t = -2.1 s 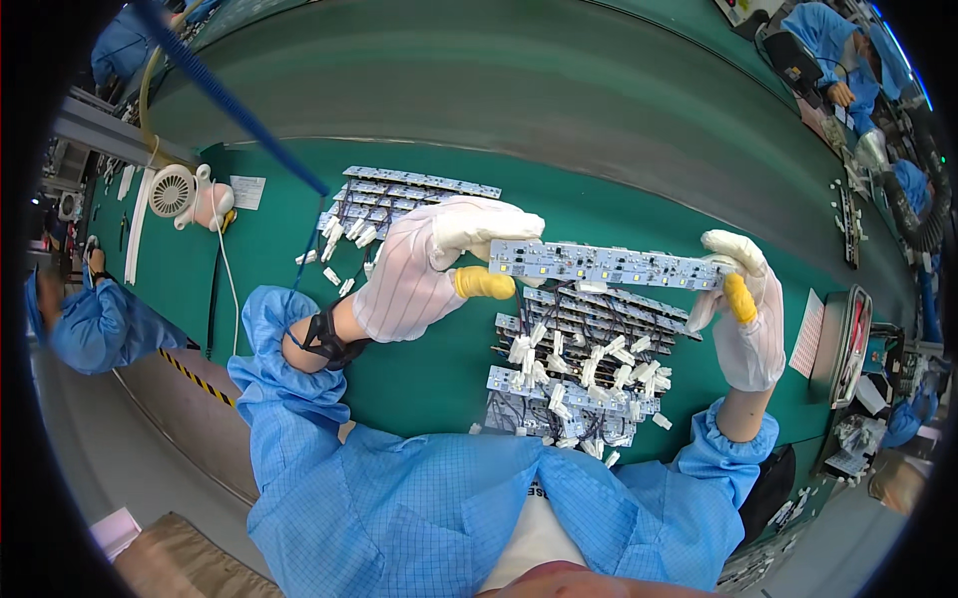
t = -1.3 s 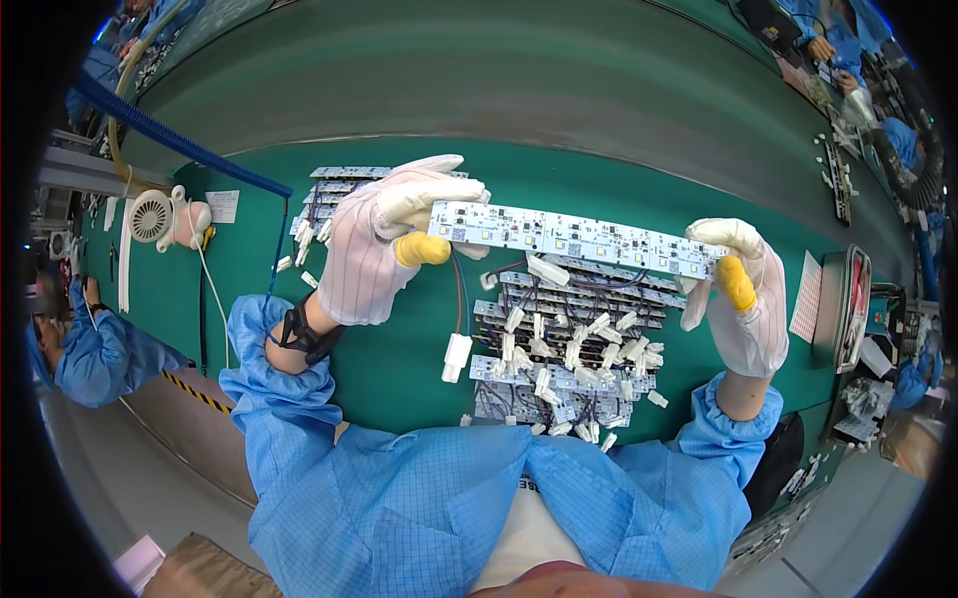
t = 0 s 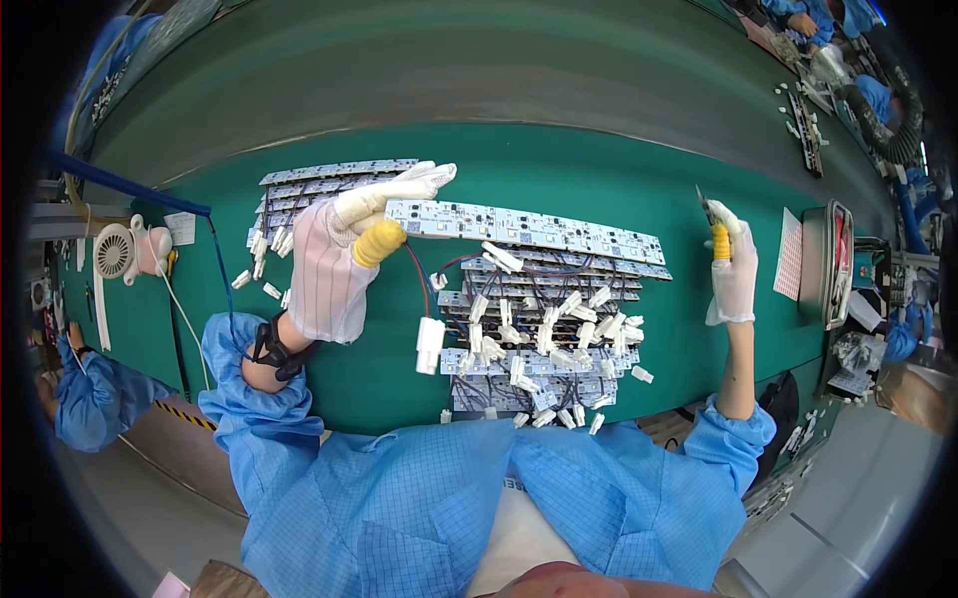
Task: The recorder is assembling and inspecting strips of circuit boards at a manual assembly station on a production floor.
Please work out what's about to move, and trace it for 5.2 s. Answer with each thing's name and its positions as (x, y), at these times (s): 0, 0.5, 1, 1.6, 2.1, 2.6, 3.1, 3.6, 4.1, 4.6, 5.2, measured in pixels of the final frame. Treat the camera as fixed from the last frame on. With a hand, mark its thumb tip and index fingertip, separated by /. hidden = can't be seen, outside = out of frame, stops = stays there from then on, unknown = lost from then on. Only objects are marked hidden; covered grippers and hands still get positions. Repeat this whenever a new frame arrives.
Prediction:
LED circuit board strip with wires: (530, 229) (530, 249) (527, 247) (530, 255) (525, 252) (511, 215) (536, 215) (541, 221) (545, 209) (526, 215) (521, 196)
black and yellow cutting pliers: (709, 217) (578, 247) (576, 247) (545, 243) (601, 177) hidden hidden hidden (743, 226) stops
left hand: (409, 221)/(421, 192) (432, 265)/(440, 212) (426, 265)/(430, 213) (434, 271)/(440, 219) (432, 265)/(438, 214) (380, 235)/(415, 173) (411, 259)/(424, 187) (384, 239)/(400, 172) (380, 197)/(394, 155) (403, 274)/(418, 183) (383, 205)/(397, 153)
right hand: (711, 239)/(713, 206) (592, 275)/(603, 227) (580, 275)/(601, 230) (563, 270)/(572, 224) (626, 211)/(627, 182) (705, 215)/(676, 170) (698, 223)/(666, 177) (692, 245)/(663, 198) (709, 261)/(660, 190) (691, 211)/(656, 172) (686, 229)/(653, 179)

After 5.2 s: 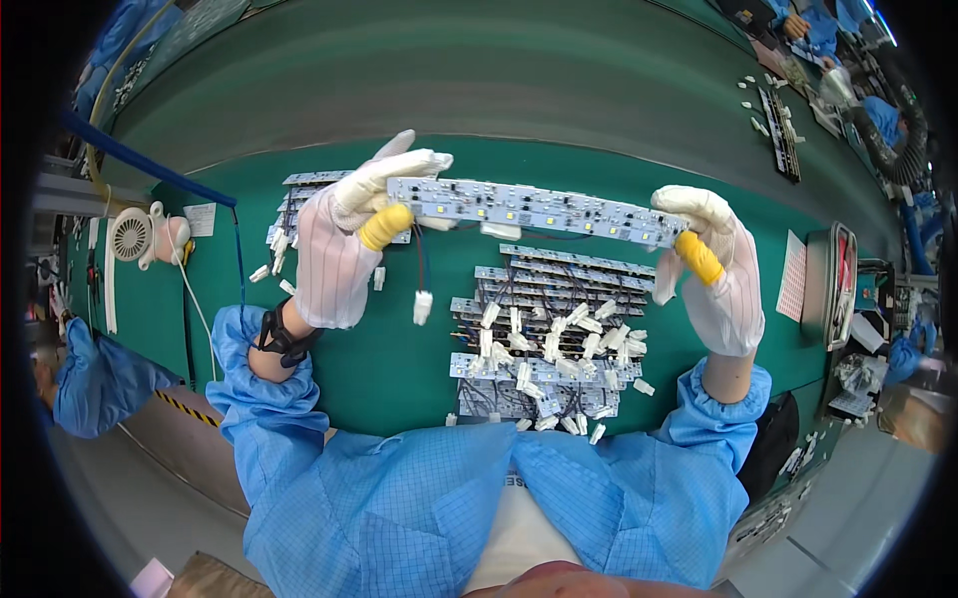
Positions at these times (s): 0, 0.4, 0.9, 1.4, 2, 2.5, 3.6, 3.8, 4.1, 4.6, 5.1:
LED circuit board strip with wires: (542, 208) (548, 215) (530, 224) (525, 217) (538, 203) (526, 205) (504, 213) (512, 210) (495, 212) (368, 151) hidden
stack of wired circuit board strips: (307, 202) (307, 202) (307, 202) (307, 202) (307, 202) (307, 202) (307, 202) (307, 202) (307, 202) (307, 202) (288, 80)
left hand: (414, 207)/(427, 160) (428, 260)/(441, 181) (415, 181)/(430, 157) (403, 179)/(417, 151) (413, 215)/(435, 190) (390, 167)/(423, 168) (370, 186)/(411, 168) (381, 181)/(435, 150) (357, 155)/(445, 188) (306, 172)/(307, 125) (282, 93)/(276, 82)
right hand: (692, 245)/(663, 199) (689, 222)/(658, 192) (686, 284)/(643, 223) (684, 271)/(645, 215) (712, 240)/(653, 190) (713, 243)/(649, 224) (686, 240)/(633, 236) (695, 261)/(633, 229) (620, 246)/(609, 225) (597, 250)/(597, 215) (587, 246)/(580, 213)

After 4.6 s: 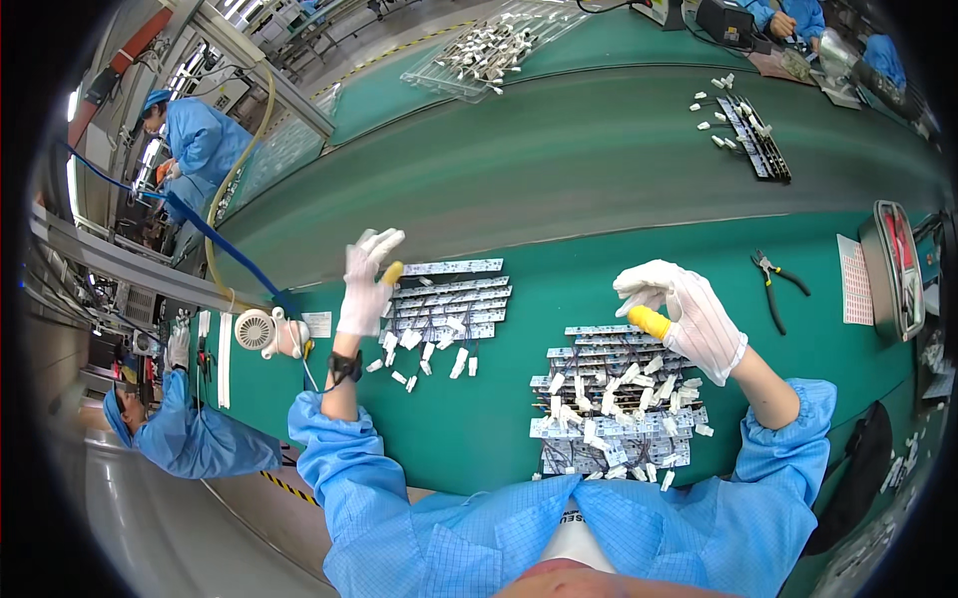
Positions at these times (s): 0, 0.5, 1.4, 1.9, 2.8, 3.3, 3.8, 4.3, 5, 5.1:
stack of wired circuit board strips: (443, 305) (375, 214) (350, 224) stops
small bunch of wired circuit board strips: (751, 138) (751, 138) (650, 169) (618, 283) stops
left hand: (403, 288)/(398, 251) (372, 224)/(365, 214) (465, 250)/(461, 217) (555, 345)/(568, 310) (514, 335)/(539, 293) (526, 359)/(520, 297) (516, 353)/(514, 296) (504, 325)/(505, 289) (491, 324)/(494, 277) (494, 318)/(498, 276)
right hand: (629, 316)/(623, 287) (622, 314)/(611, 288) (684, 206)/(674, 191) (693, 269)/(672, 243) (678, 273)/(675, 264) (697, 269)/(686, 246) (700, 279)/(690, 257) (708, 277)/(683, 269) (701, 298)/(690, 270) (702, 294)/(685, 273)

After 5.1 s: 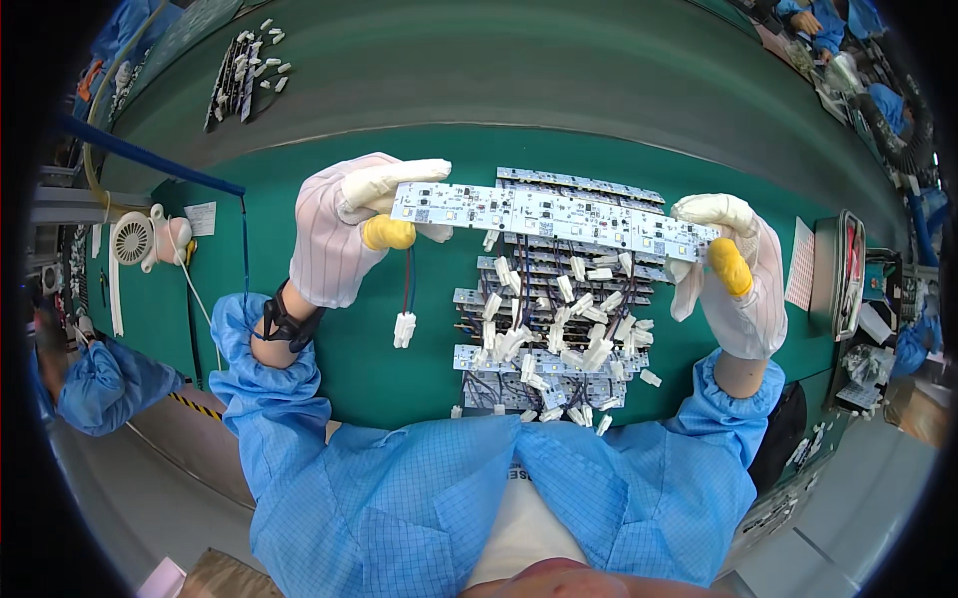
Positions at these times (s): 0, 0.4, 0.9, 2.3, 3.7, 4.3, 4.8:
LED circuit board strip with wires: (557, 215) (560, 218) (567, 223) (543, 205) (544, 197) (559, 198) (518, 210)
left hand: (429, 221)/(436, 161) (430, 225)/(438, 172) (409, 208)/(420, 154) (429, 219)/(426, 147) (430, 172)/(428, 128) (412, 160)/(417, 124) (421, 251)/(448, 160)
right hand: (718, 249)/(684, 211) (722, 247)/(685, 208) (700, 257)/(679, 214) (709, 236)/(681, 192) (697, 248)/(664, 199) (692, 253)/(659, 198) (689, 198)/(657, 172)

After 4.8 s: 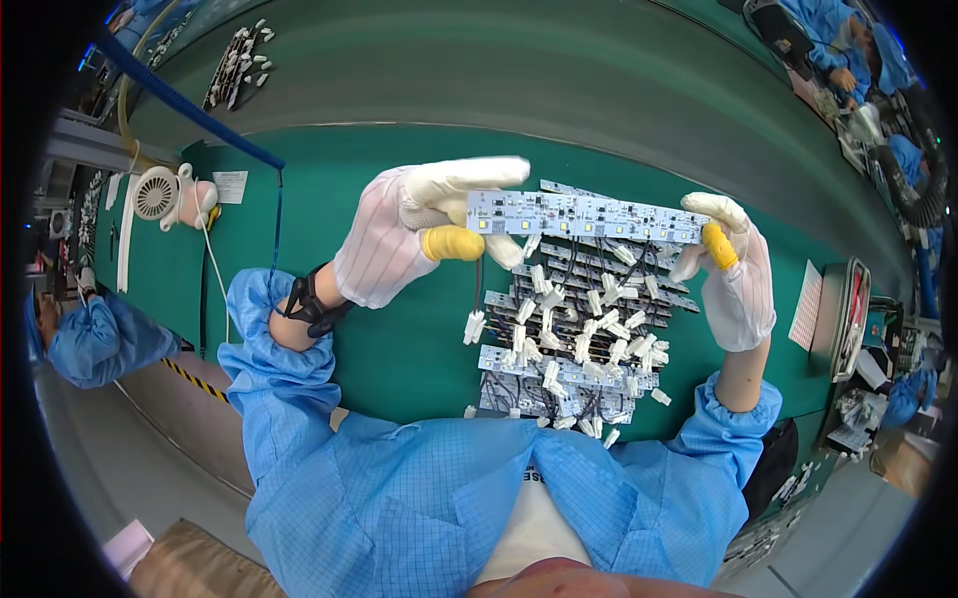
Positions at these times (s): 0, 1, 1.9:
LED circuit board strip with wires: (590, 217) (610, 204) (423, 172)
left hand: (484, 243)/(509, 164) (470, 178)/(501, 162) (462, 187)/(546, 199)
right hand: (720, 229)/(690, 202) (700, 254)/(685, 220) (669, 257)/(678, 233)

